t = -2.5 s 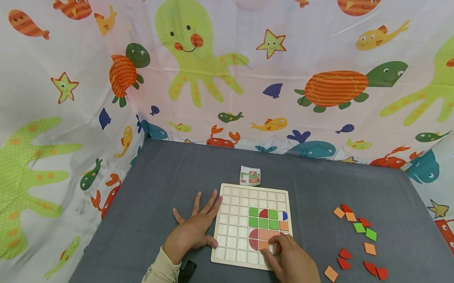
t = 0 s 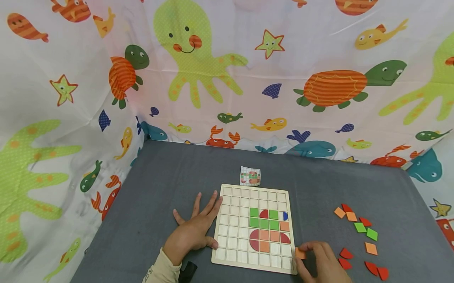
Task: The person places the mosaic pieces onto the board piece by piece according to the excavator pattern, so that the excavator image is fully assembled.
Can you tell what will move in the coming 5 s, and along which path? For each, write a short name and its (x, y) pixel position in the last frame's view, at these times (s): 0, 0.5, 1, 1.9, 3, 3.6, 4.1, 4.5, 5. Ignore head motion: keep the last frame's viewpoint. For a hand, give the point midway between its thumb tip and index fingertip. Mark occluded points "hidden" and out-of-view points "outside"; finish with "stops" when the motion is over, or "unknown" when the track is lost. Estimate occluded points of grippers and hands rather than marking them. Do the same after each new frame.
orange square tile: (300, 253) (277, 249) stops
red quarter-circle tile: (346, 253) (346, 253) (346, 253) (346, 253) (346, 253) (344, 252) (331, 249) (310, 244) (290, 250)
right hand: (298, 254) (275, 252) (274, 251) (275, 252) (335, 246) (341, 253) (330, 250) (311, 245) (290, 252)

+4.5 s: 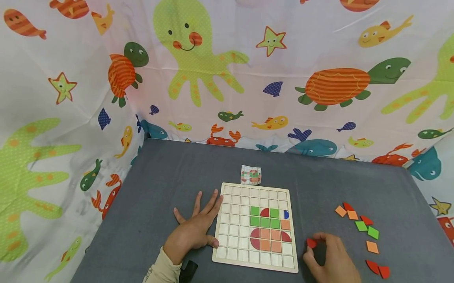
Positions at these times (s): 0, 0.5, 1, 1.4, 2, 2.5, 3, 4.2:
red quarter-circle tile: (311, 243) (291, 248) (287, 248) stops
right hand: (312, 244) (291, 250) (288, 250) (288, 252) (286, 250) (287, 249) (308, 239) (348, 207)

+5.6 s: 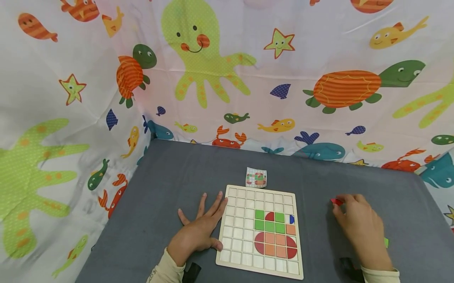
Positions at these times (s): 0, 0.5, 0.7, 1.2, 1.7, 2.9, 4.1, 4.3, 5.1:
red quarter-circle tile: (336, 202) (282, 200) (269, 202) (259, 203) stops
orange square tile: (347, 218) (347, 218) (347, 218) (347, 218) (347, 218) (347, 218) (345, 218) (345, 218) (322, 210)
right hand: (334, 203) (282, 202) (269, 204) (259, 205) (259, 205) (277, 201) (346, 216) (345, 217) (323, 212)

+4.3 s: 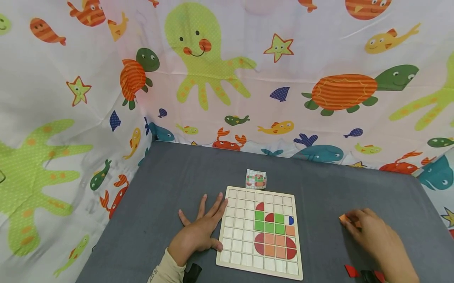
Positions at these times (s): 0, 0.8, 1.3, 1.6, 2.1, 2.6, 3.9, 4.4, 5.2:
orange square tile: (343, 219) (321, 210) (290, 205) (276, 205) (269, 206) stops
right hand: (343, 218) (322, 212) (292, 206) (278, 206) (271, 207) (270, 207) (273, 206) (293, 205) (345, 213)

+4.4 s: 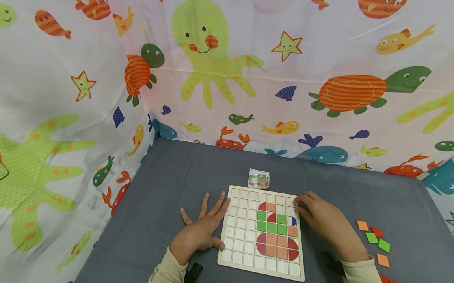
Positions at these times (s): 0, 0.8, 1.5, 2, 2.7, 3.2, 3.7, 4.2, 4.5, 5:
red quarter-circle tile: (377, 232) (376, 231) (375, 230) (376, 230) (373, 226) (342, 208) (297, 204) (281, 208) stops
right hand: (296, 206) (348, 215) (375, 231) (375, 234) (370, 229) (339, 209) (295, 206) (281, 208) stops

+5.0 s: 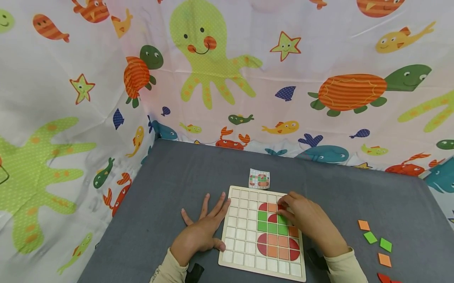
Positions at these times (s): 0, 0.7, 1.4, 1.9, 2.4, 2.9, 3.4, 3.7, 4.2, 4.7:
orange square tile: (364, 225) (364, 225) (364, 225) (364, 225) (363, 226) (352, 221) (318, 207) (296, 203) (270, 205) (254, 212)
right hand: (279, 209) (283, 207) (334, 208) (362, 222) (360, 224) (349, 220) (319, 208) (298, 204) (271, 206) (255, 212)

